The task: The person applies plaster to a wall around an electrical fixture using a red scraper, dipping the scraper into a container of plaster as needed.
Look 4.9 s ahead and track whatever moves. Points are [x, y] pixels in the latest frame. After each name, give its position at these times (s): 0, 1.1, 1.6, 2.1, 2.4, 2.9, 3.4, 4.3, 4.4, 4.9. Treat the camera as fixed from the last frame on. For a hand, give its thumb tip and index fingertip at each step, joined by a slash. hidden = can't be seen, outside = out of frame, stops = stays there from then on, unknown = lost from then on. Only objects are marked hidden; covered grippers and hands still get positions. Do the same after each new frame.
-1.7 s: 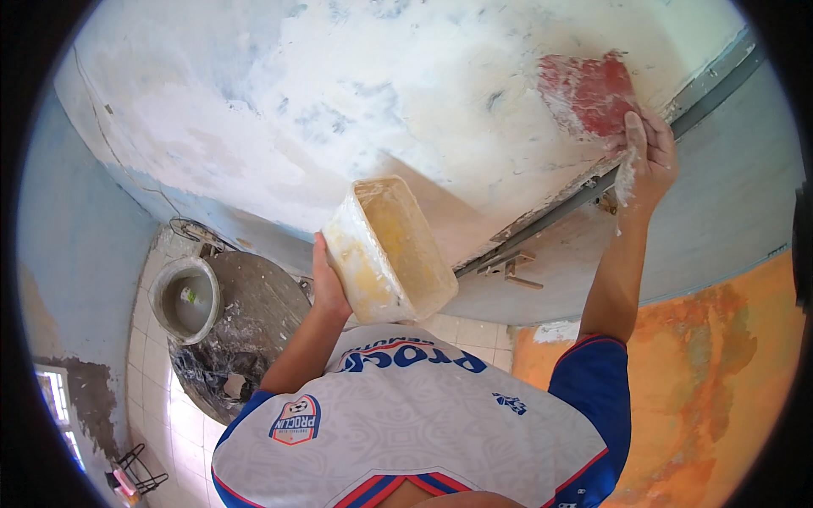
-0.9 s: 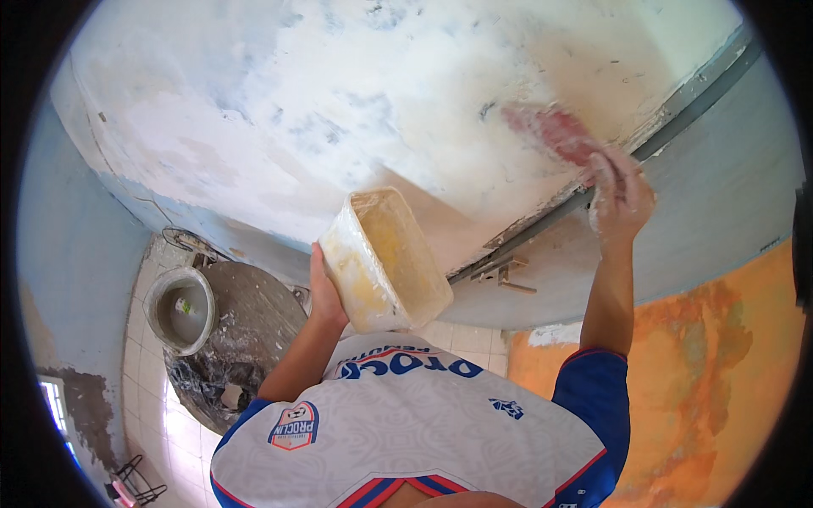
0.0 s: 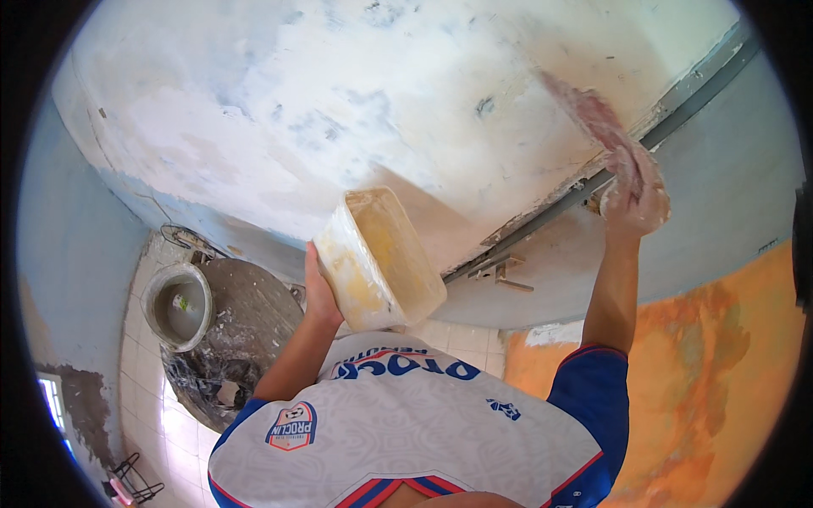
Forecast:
red plaster scraper: [592, 119] [559, 114] [553, 116] [575, 111] [568, 114] [589, 106] [550, 105] [531, 108] [560, 95] [520, 122]
right hand: [616, 153]/[622, 143] [590, 131]/[592, 123] [601, 122]/[603, 113] [617, 128]/[620, 118] [620, 128]/[621, 117] [625, 125]/[627, 114] [594, 118]/[594, 109] [585, 116]/[585, 106] [594, 116]/[595, 104] [563, 129]/[562, 116]

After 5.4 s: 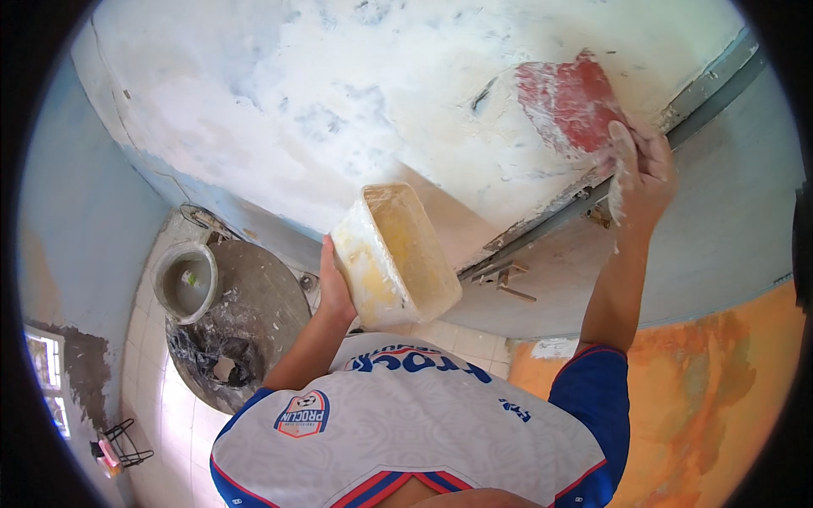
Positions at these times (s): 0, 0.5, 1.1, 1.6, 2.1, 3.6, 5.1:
red plaster scraper: [568, 104] [515, 131] [603, 155] [512, 240] [501, 263] [523, 152] [516, 127]
yellowish plastic plaster tub: [388, 252] [385, 243] [378, 237] [391, 251] [392, 263] [359, 241] [358, 238]
right hand: [604, 125]/[601, 113] [571, 137]/[567, 125] [631, 180]/[636, 168] [534, 262]/[529, 227] [510, 246]/[504, 221] [513, 142]/[553, 133] [515, 127]/[552, 107]

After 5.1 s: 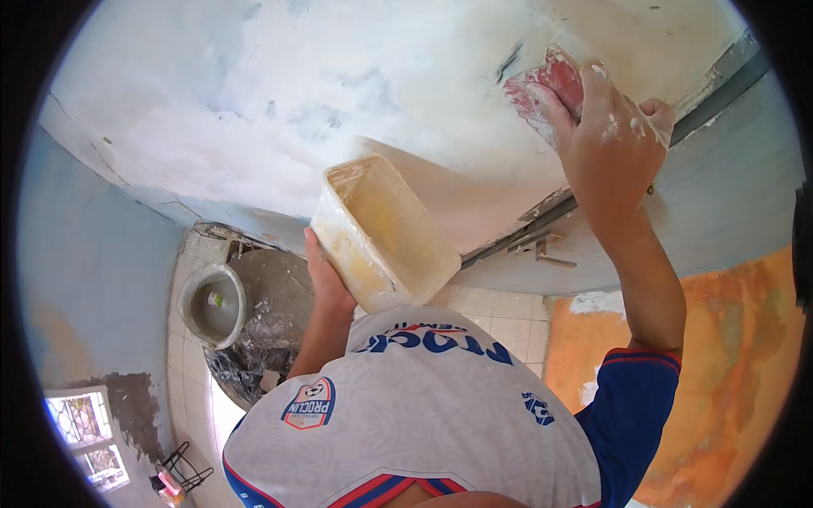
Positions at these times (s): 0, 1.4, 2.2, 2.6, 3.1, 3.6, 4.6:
red plaster scraper: [546, 95] [581, 66] [530, 96] [558, 80] [611, 58] [542, 87] [575, 75]
yellowish plastic plaster tub: [382, 234] [403, 270] [395, 268] [387, 272] stops
left hand: [310, 232]/[343, 212] [328, 274]/[362, 246] [321, 266]/[356, 243] [314, 271]/[347, 249] stops
right hand: [544, 95]/[585, 70] [582, 56]/[600, 15] [547, 91]/[553, 60] [571, 74]/[589, 47] [632, 44]/[652, 30] [553, 76]/[576, 59] [583, 64]/[615, 59]

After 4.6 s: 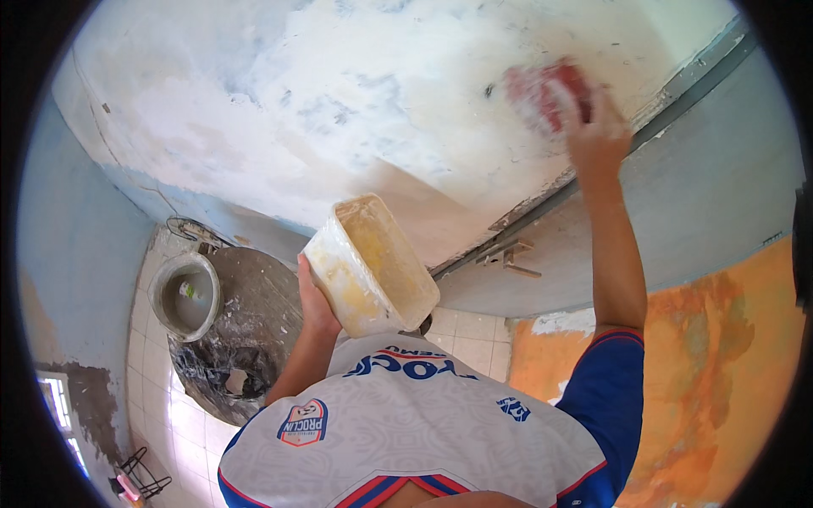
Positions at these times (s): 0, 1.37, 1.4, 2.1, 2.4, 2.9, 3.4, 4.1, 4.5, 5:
red plaster scraper: [547, 97] [559, 100] [548, 111] [439, 248] [507, 250] [500, 288] [509, 258] [536, 128] [535, 113] [558, 107]
yellowish plastic plaster tub: [370, 267] [364, 265] [364, 264] [365, 258] [376, 264] [383, 256] [413, 259] [415, 266] [407, 266] [403, 260]
left hand: [300, 256]/[334, 241] [296, 255]/[329, 240] [297, 255]/[329, 239] [288, 238]/[331, 220] [301, 245]/[339, 228] [308, 233]/[348, 216] [342, 231]/[380, 219] [342, 249]/[380, 231] [335, 251]/[372, 235] [331, 244]/[369, 229]
right hand: [554, 88]/[580, 84] [582, 90]/[593, 87] [570, 98]/[581, 95] [449, 231]/[449, 216] [521, 240]/[517, 219] [517, 314]/[508, 305] [520, 296]/[510, 287] [563, 119]/[568, 98] [557, 108]/[564, 92] [571, 105]/[577, 95]

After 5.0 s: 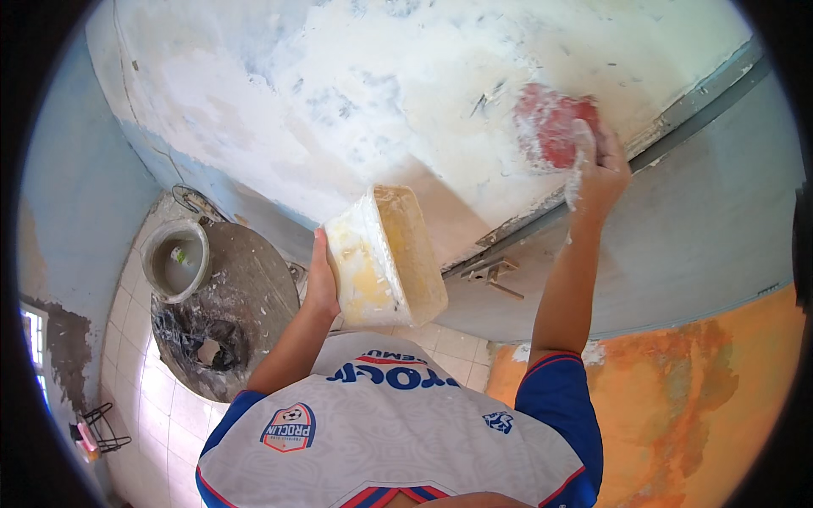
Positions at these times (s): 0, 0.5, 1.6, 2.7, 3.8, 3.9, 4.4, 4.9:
red plaster scraper: [556, 127] [539, 124] [519, 135] [562, 112] [520, 133] [556, 122] [547, 131] [567, 126]
yellowish plastic plaster tub: [385, 258] [385, 253] [376, 251] [376, 261] [363, 255] stops
left hand: [318, 229]/[358, 222] [321, 225]/[360, 220] [312, 222]/[351, 216] [314, 228]/[355, 223] [299, 227]/[338, 220] [297, 226]/[336, 220] unknown
right hand: [569, 126]/[578, 117] [561, 123]/[570, 112] [549, 131]/[557, 120] [591, 104]/[597, 91] [554, 126]/[563, 110] [568, 129]/[577, 116] [578, 129]/[584, 120] [577, 129]/[585, 117]

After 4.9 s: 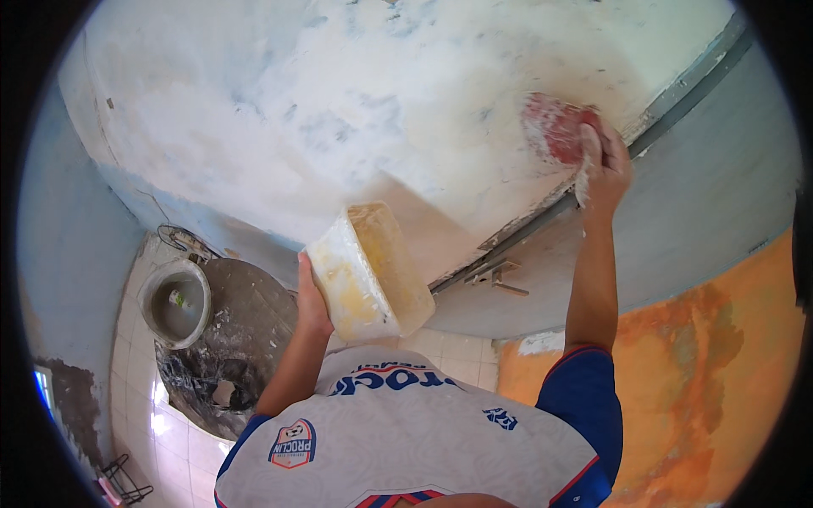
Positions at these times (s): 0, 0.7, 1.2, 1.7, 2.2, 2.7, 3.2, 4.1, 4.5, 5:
red plaster scraper: [559, 130] [550, 136] [530, 134] [529, 137] [538, 137] [569, 122] [533, 152] [577, 111] [586, 112] [601, 102]
right hand: [568, 132]/[574, 119] [566, 135]/[570, 119] [545, 134]/[545, 119] [557, 131]/[554, 112] [555, 138]/[553, 125] [585, 124]/[585, 109] [557, 143]/[557, 121] [588, 122]/[587, 104] [601, 120]/[601, 100] [615, 107]/[614, 88]

